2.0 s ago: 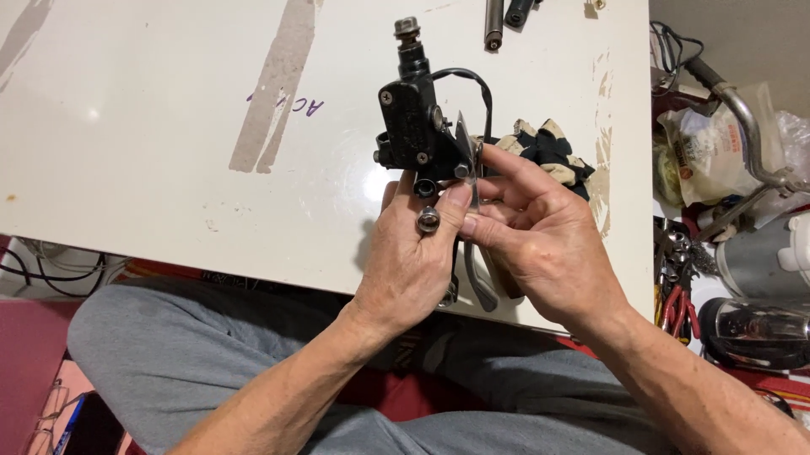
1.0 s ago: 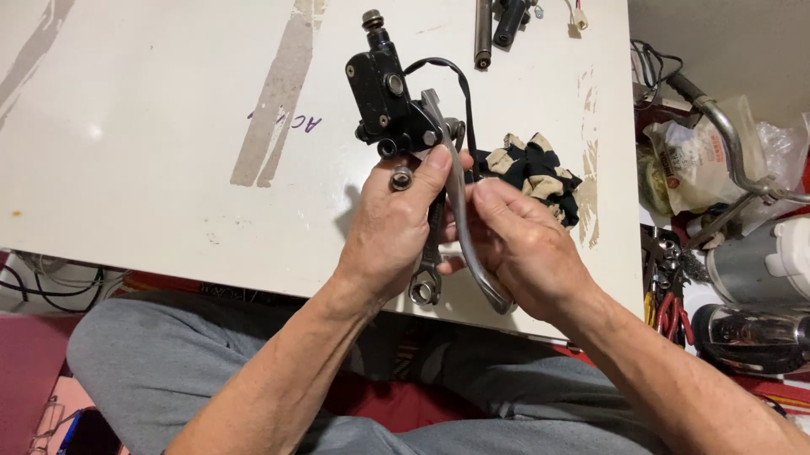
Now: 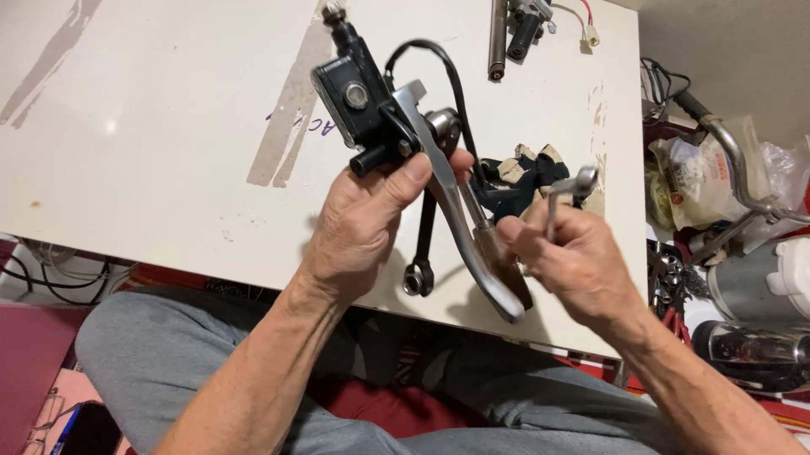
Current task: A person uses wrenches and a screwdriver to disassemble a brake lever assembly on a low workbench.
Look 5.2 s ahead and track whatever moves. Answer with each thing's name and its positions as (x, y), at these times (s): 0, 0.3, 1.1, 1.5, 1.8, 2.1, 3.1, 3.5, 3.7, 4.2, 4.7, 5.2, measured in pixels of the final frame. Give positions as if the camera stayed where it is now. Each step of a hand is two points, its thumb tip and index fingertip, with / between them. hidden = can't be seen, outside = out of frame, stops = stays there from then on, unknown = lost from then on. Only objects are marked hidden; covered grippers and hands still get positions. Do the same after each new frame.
black brake master cylinder with silver lever: (395, 133) (424, 149) (429, 147) (432, 147) (431, 144) (401, 143) (409, 143) (389, 143) (378, 150) (367, 142) (376, 164) (387, 177)
silver offset ring wrench: (552, 221) (510, 222) (480, 256) (485, 238) (481, 234) (468, 248) (450, 256) (447, 277) (435, 262) (462, 230) (469, 221) (471, 236)
dark ring wrench: (428, 212) (449, 233) (462, 286) (456, 295) (446, 276) (402, 268) (415, 287) (397, 295) (386, 282) (375, 281) (367, 299) (372, 311)
left hand: (426, 170)/(448, 138) (447, 191)/(479, 169) (457, 184)/(466, 183) (469, 189)/(467, 168) (474, 191)/(459, 147) (446, 183)/(436, 147) (440, 175)/(429, 143) (420, 163)/(406, 164) (409, 170)/(401, 165) (396, 169)/(401, 169) (402, 191)/(402, 197) (414, 208)/(411, 205)
right hand: (510, 232)/(524, 254) (481, 223)/(461, 253) (449, 267)/(440, 246) (452, 256)/(446, 273) (454, 253)/(443, 279) (434, 267)/(421, 273) (425, 264)/(430, 292) (408, 280)/(415, 300) (446, 255)/(424, 266) (459, 233)/(455, 245) (471, 219)/(452, 187) (461, 230)/(448, 202)

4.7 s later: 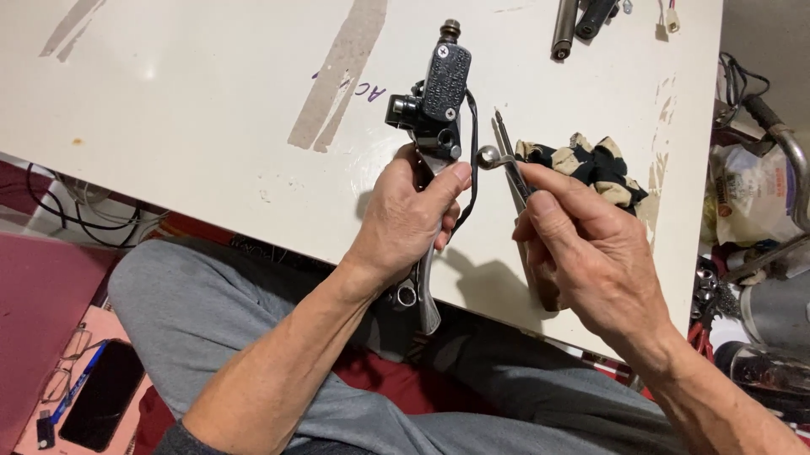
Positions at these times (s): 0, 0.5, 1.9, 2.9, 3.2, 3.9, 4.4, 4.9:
black brake master cylinder with silver lever: (438, 136) (447, 152) (452, 159) (465, 166) (466, 191) (466, 177) (465, 177) (475, 234)
silver offset ring wrench: (529, 209) (527, 225) (540, 252) (511, 278) (563, 232) (535, 280) (499, 287) (576, 268)
dark ring wrench: (410, 276) (413, 288) (400, 294) (433, 311) (392, 319) (414, 321) (434, 323) (357, 324)
left hand: (464, 168)/(458, 175) (472, 188)/(467, 185) (475, 204)/(465, 208) (490, 212)/(490, 215) (479, 242)/(475, 232) (484, 223)/(477, 215) (483, 223)/(480, 204) (469, 289)/(481, 265)
right hand: (535, 206)/(515, 171) (518, 217)/(506, 186) (538, 227)/(519, 238) (516, 225)/(498, 245) (531, 231)/(524, 241) (533, 227)/(500, 228) (509, 240)/(488, 191) (536, 276)/(508, 263)

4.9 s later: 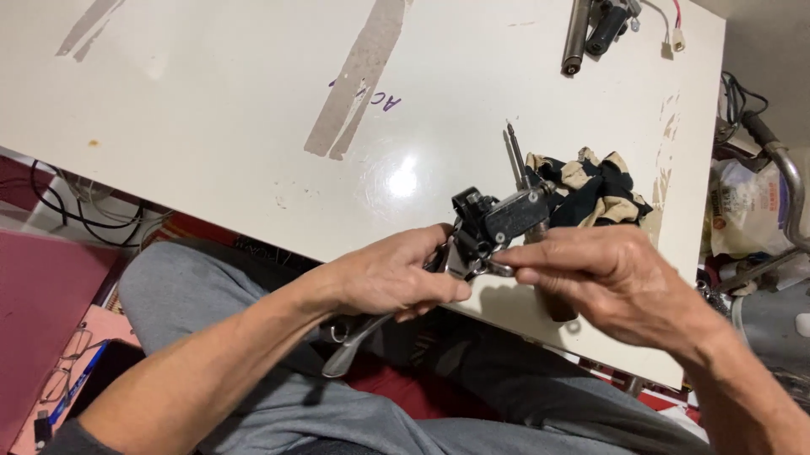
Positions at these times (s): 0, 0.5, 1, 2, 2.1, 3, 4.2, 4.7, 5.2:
black brake master cylinder with silver lever: (472, 238) (465, 183) (458, 178) (457, 186) (457, 186) (469, 199) (468, 186) (483, 215) (474, 180)
silver offset ring wrench: (570, 272) (547, 268) (507, 283) (508, 286) (511, 290) (600, 253) (540, 271) (601, 255) (532, 287)
dark ring wrench: (354, 325) (410, 327) (432, 327) (424, 330) (427, 330) (388, 323) (415, 329) (379, 323) (422, 327)
left hand: (465, 291)/(477, 268) (484, 234)/(473, 226) (483, 222)/(478, 205) (480, 227)/(474, 207) (480, 228)/(477, 209) (483, 248)/(476, 243) (487, 232)/(482, 220) (484, 269)/(481, 261) (495, 225)/(487, 208)
right hand: (531, 279)/(504, 267) (540, 229)/(509, 215) (511, 238)/(484, 197) (510, 243)/(480, 214) (511, 241)/(483, 206) (564, 232)/(534, 220) (519, 234)/(495, 205) (559, 245)/(530, 232) (535, 224)/(500, 195)

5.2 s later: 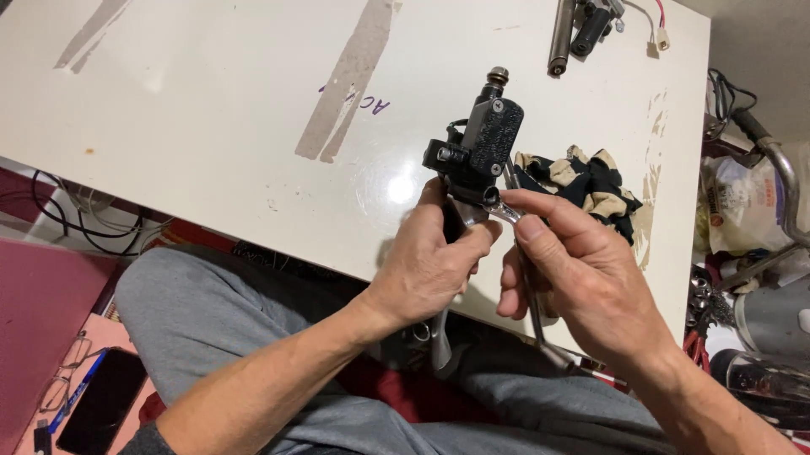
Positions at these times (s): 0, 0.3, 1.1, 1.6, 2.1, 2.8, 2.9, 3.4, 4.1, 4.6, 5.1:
black brake master cylinder with silver lever: (471, 183) (467, 186) (472, 184) (470, 187) (483, 226) (472, 181) (473, 181) (479, 223) (470, 158) (477, 147) (474, 174)
silver offset ring wrench: (529, 288) (534, 279) (561, 282) (536, 288) (590, 261) (514, 287) (509, 295) (588, 259) (539, 260) (524, 272) (578, 221)
dark ring wrench: (421, 329) (421, 329) (406, 322) (413, 329) (367, 317) (432, 328) (435, 328) (360, 301) (433, 304) (455, 283) (396, 278)
left hand: (492, 227)/(484, 210) (489, 230)/(485, 212) (491, 234)/(488, 233) (489, 233)/(478, 216) (479, 275)/(485, 259) (493, 225)/(493, 216) (492, 224)/(493, 218) (475, 272)/(478, 263) (499, 202)/(490, 193) (508, 194)/(505, 197) (481, 227)/(475, 217)
right hand: (531, 226)/(497, 198) (521, 232)/(491, 198) (542, 230)/(507, 217) (517, 233)/(493, 201) (531, 259)/(513, 247) (525, 225)/(491, 205) (524, 224)/(490, 202) (520, 255)/(509, 250) (530, 196)/(500, 173) (526, 189)/(494, 170) (543, 191)/(521, 179)

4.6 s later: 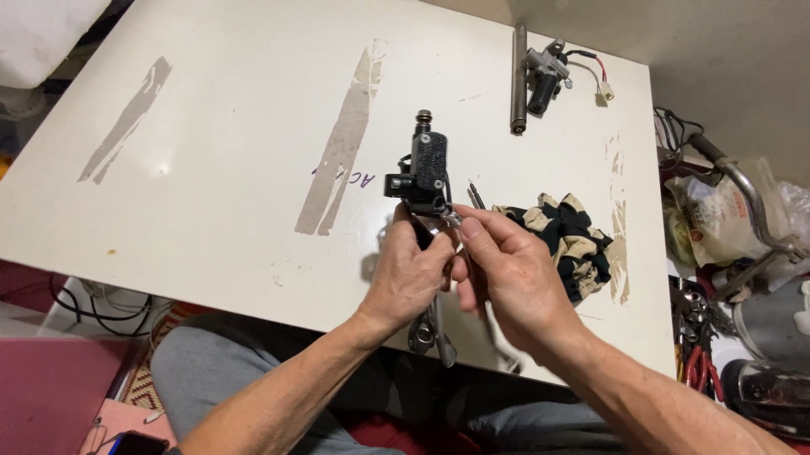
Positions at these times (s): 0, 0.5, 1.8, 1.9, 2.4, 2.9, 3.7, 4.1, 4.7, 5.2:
black brake master cylinder with silver lever: (424, 196) (427, 218) (443, 237) (438, 231) (418, 194) (413, 195) (412, 189) (417, 195) stops
silver offset ring wrench: (483, 297) (517, 246) (539, 252) (537, 245) (485, 281) (492, 274) (490, 280) (463, 294) (510, 247) (474, 297)
dark ring wrench: (424, 316) (372, 319) (354, 327) (362, 328) (393, 319) (383, 321) (390, 315) (402, 324) (368, 319) (381, 328)
left hand: (456, 231)/(457, 233) (439, 263)/(435, 255) (447, 282)/(442, 277) (446, 273)/(442, 269) (447, 233)/(436, 224) (438, 238)/(428, 234) (443, 229)/(432, 218) (441, 233)/(438, 228) (438, 249)/(429, 238) (443, 238)/(432, 225)
right hand: (470, 225)/(445, 211) (483, 225)/(464, 217) (478, 259)/(464, 255) (488, 245)/(467, 241) (466, 213)/(447, 209) (460, 222)/(444, 213) (472, 216)/(449, 215) (458, 219)/(437, 216) (489, 215)/(472, 222) (464, 221)/(443, 234)

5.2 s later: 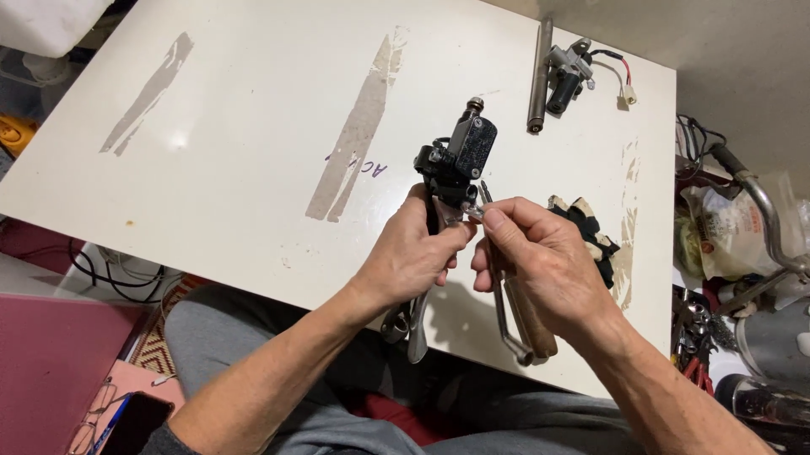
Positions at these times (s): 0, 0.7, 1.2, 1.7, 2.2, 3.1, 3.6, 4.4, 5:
black brake master cylinder with silver lever: (451, 183) (451, 191) (450, 186) (461, 216) (446, 194) (448, 208) (445, 196) (445, 208) (439, 199)
silver offset ring wrench: (496, 288) (540, 240) (491, 292) (563, 222) (510, 284) (527, 256) (506, 277) (523, 255) (476, 293)
dark ring wrench: (400, 310) (398, 299) (417, 309) (380, 310) (399, 309) (382, 310) (405, 313) (391, 311) (405, 316)
left hand: (470, 227)/(460, 213) (471, 234)/(459, 226) (469, 232)/(462, 212) (466, 263)/(461, 257) (467, 236)/(460, 237) (461, 252)/(449, 242) (467, 237)/(453, 226) (459, 250)/(449, 242) (464, 238)/(455, 230)
right hand: (494, 212)/(470, 223) (512, 207)/(498, 212) (486, 211)/(475, 228) (491, 237)/(495, 241) (488, 225)/(482, 242) (508, 215)/(496, 230) (482, 217)/(476, 236) (497, 217)/(493, 230) (475, 219)/(470, 238)

